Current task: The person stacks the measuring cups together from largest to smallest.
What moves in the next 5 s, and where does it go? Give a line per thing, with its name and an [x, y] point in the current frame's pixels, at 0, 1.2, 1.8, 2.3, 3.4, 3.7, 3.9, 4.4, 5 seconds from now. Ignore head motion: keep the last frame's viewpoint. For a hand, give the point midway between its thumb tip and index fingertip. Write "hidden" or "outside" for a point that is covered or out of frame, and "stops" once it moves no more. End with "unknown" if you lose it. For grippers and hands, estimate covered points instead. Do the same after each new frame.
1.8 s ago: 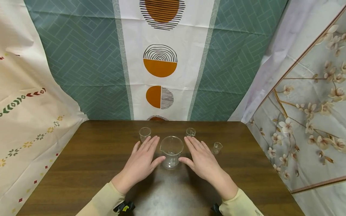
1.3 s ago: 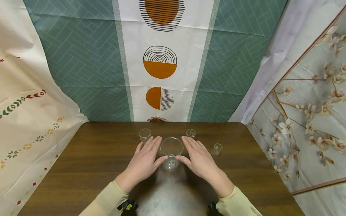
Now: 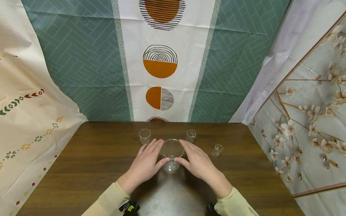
left hand: [164, 151] [165, 155] [166, 156] [166, 157] [165, 156] [163, 154] [162, 153] [160, 150] [157, 146]

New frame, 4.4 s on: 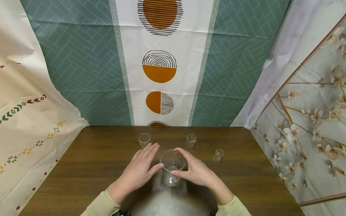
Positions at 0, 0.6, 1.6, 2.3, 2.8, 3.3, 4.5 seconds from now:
left hand: [159, 156] [156, 151] [148, 142] [148, 140] [146, 138] [146, 136] [144, 135]

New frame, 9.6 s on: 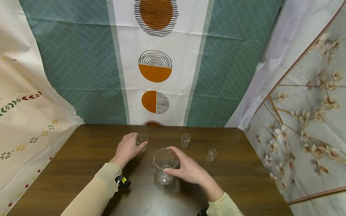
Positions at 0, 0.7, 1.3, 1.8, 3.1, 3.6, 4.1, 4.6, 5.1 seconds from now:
medium glass beaker: [142, 143] [141, 144] [141, 145] [141, 146] [143, 147] [144, 146] [145, 146] [147, 146] [152, 147]
left hand: [141, 140] [140, 140] [140, 142] [140, 143] [143, 144] [144, 144] [145, 144] [148, 144] [153, 147]

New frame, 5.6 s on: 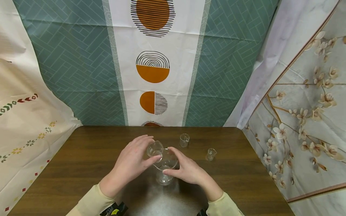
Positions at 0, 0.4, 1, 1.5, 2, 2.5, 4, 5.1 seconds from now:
medium glass beaker: [155, 151] [157, 152] [160, 153] [162, 155] [163, 157] [164, 159] [165, 163] [165, 167]
left hand: [155, 150] [157, 150] [160, 152] [161, 154] [162, 156] [164, 157] [166, 161] [165, 165]

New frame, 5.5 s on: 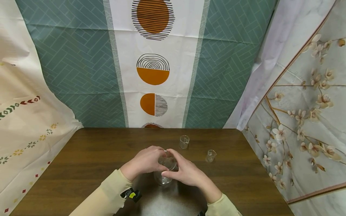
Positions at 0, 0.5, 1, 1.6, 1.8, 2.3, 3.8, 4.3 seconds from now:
left hand: [166, 166] [166, 167] [166, 166] [166, 166] [165, 166] [163, 164] [160, 161] [159, 160]

